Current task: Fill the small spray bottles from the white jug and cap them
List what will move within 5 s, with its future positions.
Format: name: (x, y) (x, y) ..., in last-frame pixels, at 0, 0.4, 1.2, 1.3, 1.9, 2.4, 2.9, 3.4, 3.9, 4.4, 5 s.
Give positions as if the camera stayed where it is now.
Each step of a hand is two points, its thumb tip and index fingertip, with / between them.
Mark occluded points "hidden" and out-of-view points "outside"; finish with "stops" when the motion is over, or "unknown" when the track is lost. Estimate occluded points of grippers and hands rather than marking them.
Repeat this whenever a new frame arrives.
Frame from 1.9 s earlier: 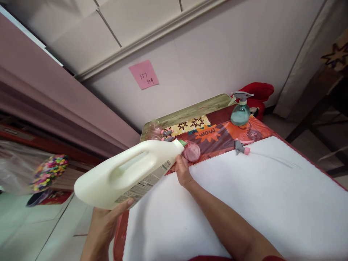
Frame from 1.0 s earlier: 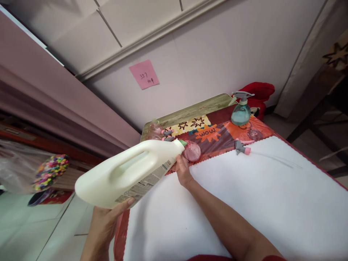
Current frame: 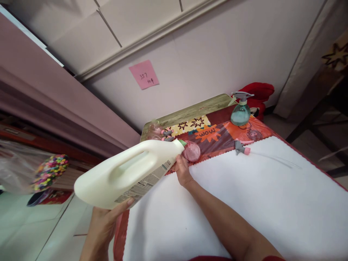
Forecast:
white jug with green spout: (130, 175) (131, 175) (137, 174) (139, 174) (139, 179) stops
clear pink spray bottle: (192, 151) (192, 151) (192, 151) (192, 151) (192, 151) (192, 151) (192, 151) (191, 150) (192, 148) (194, 166) (191, 169)
grey and pink spray head with tube: (241, 148) (241, 148) (241, 148) (241, 148) (241, 148) (241, 148) (241, 148) (241, 147) (284, 116) (243, 117) (204, 128)
left hand: (133, 197)/(123, 177) (132, 196)/(122, 176) (140, 192)/(128, 177) (144, 193)/(136, 180) (141, 204)/(140, 189) (153, 221)/(154, 211) (182, 202)/(178, 191) (198, 162)/(180, 149) (201, 155)/(185, 146) (201, 176)/(186, 164) (197, 180)/(183, 164)
right hand: (176, 155)/(170, 152) (177, 155)/(170, 152) (174, 152)/(169, 150) (173, 152)/(168, 147) (129, 193)/(141, 167) (126, 196)/(135, 166) (231, 151)/(229, 149) (244, 154)/(244, 150) (275, 135)/(277, 125) (230, 139)/(234, 126) (196, 146)/(201, 138)

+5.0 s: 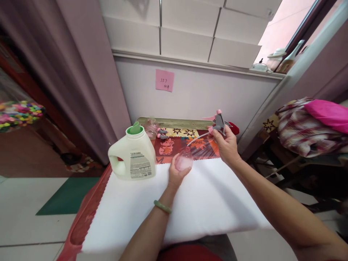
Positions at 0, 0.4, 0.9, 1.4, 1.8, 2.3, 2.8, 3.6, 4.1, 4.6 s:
grey and pink spray head with tube: (217, 123) (216, 125) (203, 134) (199, 138) (200, 136) (198, 139) (200, 140) (197, 140) (205, 140) (203, 139)
left hand: (190, 167)/(180, 155) (189, 167)/(177, 157) (189, 167)/(178, 157) (187, 166)/(178, 154) (183, 163)/(184, 157) (179, 160)/(188, 160) (170, 159)/(191, 164) (174, 158)/(192, 165) (188, 167)/(180, 156) (184, 167)/(186, 157)
right hand: (213, 130)/(213, 129) (211, 132)/(213, 132) (200, 140)/(201, 139) (195, 143)/(195, 141) (199, 140)/(197, 141) (199, 143)/(196, 143) (199, 145)/(194, 144) (197, 146)/(192, 145) (198, 142)/(200, 144) (198, 141)/(192, 142)

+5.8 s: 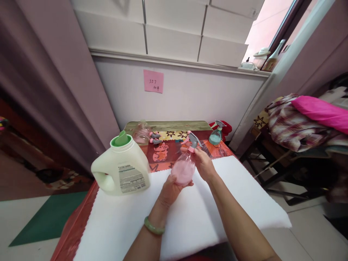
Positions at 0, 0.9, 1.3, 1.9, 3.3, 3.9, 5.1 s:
clear pink spray bottle: (183, 169) (182, 170) (184, 167) (183, 169) (187, 177) (187, 177) (184, 171)
grey and pink spray head with tube: (192, 141) (197, 145) (193, 142) (195, 142) (204, 151) (203, 150) (195, 144)
left hand: (177, 174)/(185, 165) (170, 169)/(185, 165) (186, 180)/(180, 161) (173, 168)/(184, 163) (177, 169)/(195, 180) (177, 168)/(194, 180) (174, 168)/(188, 167)
right hand: (194, 148)/(186, 146) (193, 149)/(189, 146) (191, 148)/(189, 146) (193, 150)/(188, 150) (191, 158)/(190, 148) (190, 158)/(189, 151) (193, 152)/(185, 153)

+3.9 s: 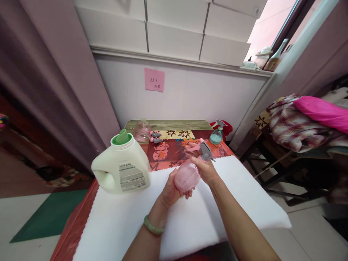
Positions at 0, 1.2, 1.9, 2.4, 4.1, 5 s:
clear pink spray bottle: (187, 176) (184, 170) (194, 174) (201, 179) hidden (223, 147)
grey and pink spray head with tube: (204, 149) (195, 144) (204, 148) (203, 152) hidden (232, 133)
left hand: (177, 167)/(194, 179) (174, 167)/(188, 166) (179, 166)/(190, 173) (170, 163)/(179, 169) (168, 163)/(179, 163) (172, 164)/(181, 164)
right hand: (190, 157)/(190, 150) (194, 151)/(186, 152) (192, 158)/(192, 141) (192, 161)/(192, 152) unknown

